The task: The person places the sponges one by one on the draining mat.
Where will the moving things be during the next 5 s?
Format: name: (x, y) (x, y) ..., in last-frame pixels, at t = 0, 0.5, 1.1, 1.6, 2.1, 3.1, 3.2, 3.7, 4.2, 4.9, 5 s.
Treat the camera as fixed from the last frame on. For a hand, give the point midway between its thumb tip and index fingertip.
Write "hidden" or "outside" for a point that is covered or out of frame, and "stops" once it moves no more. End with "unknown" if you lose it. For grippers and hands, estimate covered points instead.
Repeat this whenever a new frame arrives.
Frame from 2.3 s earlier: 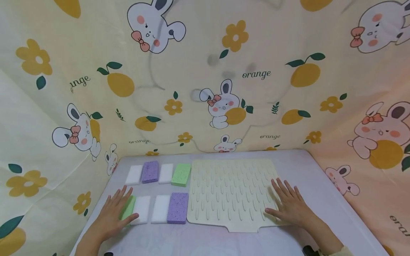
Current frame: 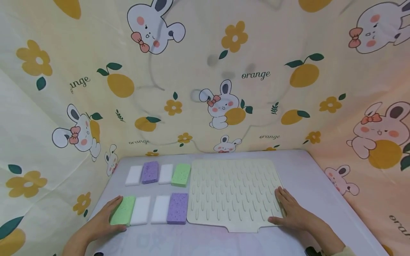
green sponge: (124, 210) (123, 210) (118, 203) (132, 192) (152, 182) (184, 176) (187, 176) (200, 174) (212, 172) (228, 171) (230, 171)
left hand: (130, 212) (129, 210) (125, 201) (139, 192) (158, 183) (190, 176) (193, 176) (205, 174) (217, 173) (233, 171) (235, 171)

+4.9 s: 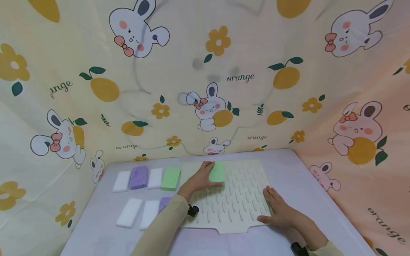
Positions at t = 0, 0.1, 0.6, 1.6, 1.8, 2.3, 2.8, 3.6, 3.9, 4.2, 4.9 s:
green sponge: (217, 172) (219, 172) (231, 169) (241, 169) stops
left hand: (222, 173) (224, 172) (235, 170) (245, 169) (246, 168) (246, 168) (247, 168) (227, 169) (214, 172) (201, 175) (168, 184)

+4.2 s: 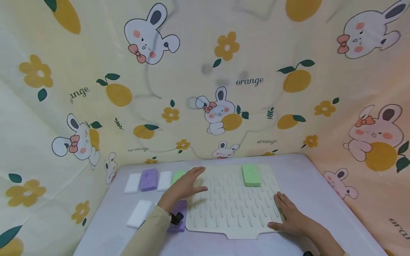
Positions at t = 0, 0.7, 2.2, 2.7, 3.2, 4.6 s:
white sponge: (140, 213) (140, 213) (140, 213) (140, 213) (140, 214) (144, 199)
left hand: (210, 178) (177, 187) (146, 208) (145, 210) (146, 209) (150, 198)

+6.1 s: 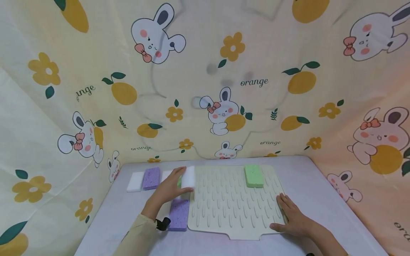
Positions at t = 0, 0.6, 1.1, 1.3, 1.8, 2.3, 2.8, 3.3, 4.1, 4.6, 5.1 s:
white sponge: (188, 178) (205, 175) (214, 175) (219, 175) (227, 175) (233, 175) stops
left hand: (193, 178) (209, 176) (219, 175) (224, 175) (232, 175) (238, 176) (241, 175) (242, 175) (241, 175) (234, 177) (221, 177)

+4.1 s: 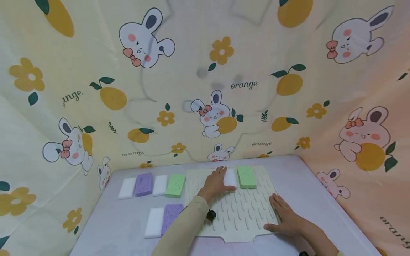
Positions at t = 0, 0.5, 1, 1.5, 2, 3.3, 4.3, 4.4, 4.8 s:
left hand: (234, 177) (227, 179) (214, 179) (194, 179) (177, 181) (140, 182) (134, 187) stops

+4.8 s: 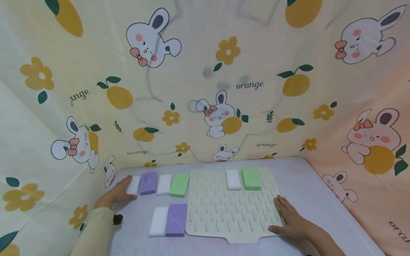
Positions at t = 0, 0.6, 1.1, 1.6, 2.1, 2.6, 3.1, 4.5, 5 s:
white sponge: (133, 186) (133, 185) (131, 181) (143, 175) (165, 174) (182, 174) (197, 175) (217, 179) (220, 178)
left hand: (138, 186) (138, 186) (136, 181) (149, 175) (170, 174) (187, 174) (201, 176) (221, 179) (224, 178)

